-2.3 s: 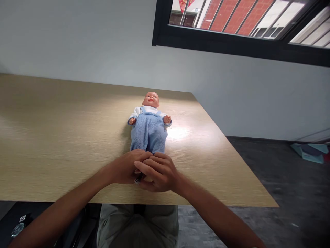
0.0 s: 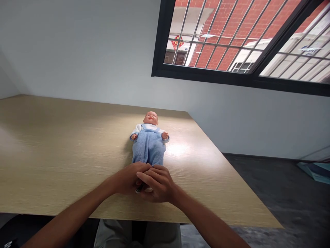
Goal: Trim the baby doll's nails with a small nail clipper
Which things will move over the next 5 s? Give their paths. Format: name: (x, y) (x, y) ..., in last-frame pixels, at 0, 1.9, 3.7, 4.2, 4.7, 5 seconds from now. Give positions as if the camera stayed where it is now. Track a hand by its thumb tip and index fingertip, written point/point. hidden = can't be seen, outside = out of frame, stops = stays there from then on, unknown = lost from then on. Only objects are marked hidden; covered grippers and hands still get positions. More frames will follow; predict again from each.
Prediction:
small metal nail clipper: (140, 187) (140, 188) (139, 185) (143, 186) (147, 186) (148, 187)
right hand: (139, 192)/(136, 175) (139, 193)/(137, 175) (140, 190)/(137, 174) (143, 195)/(139, 176) (148, 192)/(147, 175) (148, 191)/(147, 175)

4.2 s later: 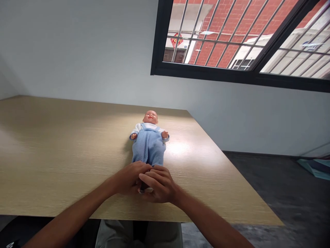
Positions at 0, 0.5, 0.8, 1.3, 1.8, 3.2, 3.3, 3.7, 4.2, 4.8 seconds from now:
left hand: (143, 185)/(149, 179) (148, 185)/(149, 179) (149, 185)/(149, 179) (151, 183)/(150, 179) (151, 185)/(150, 179) (149, 183)/(150, 178) stops
right hand: (143, 196)/(139, 176) (148, 192)/(147, 175) (148, 192)/(147, 175) (149, 190)/(148, 174) (149, 189)/(145, 176) (148, 195)/(141, 180) (148, 195)/(141, 179) (147, 195)/(141, 179) stops

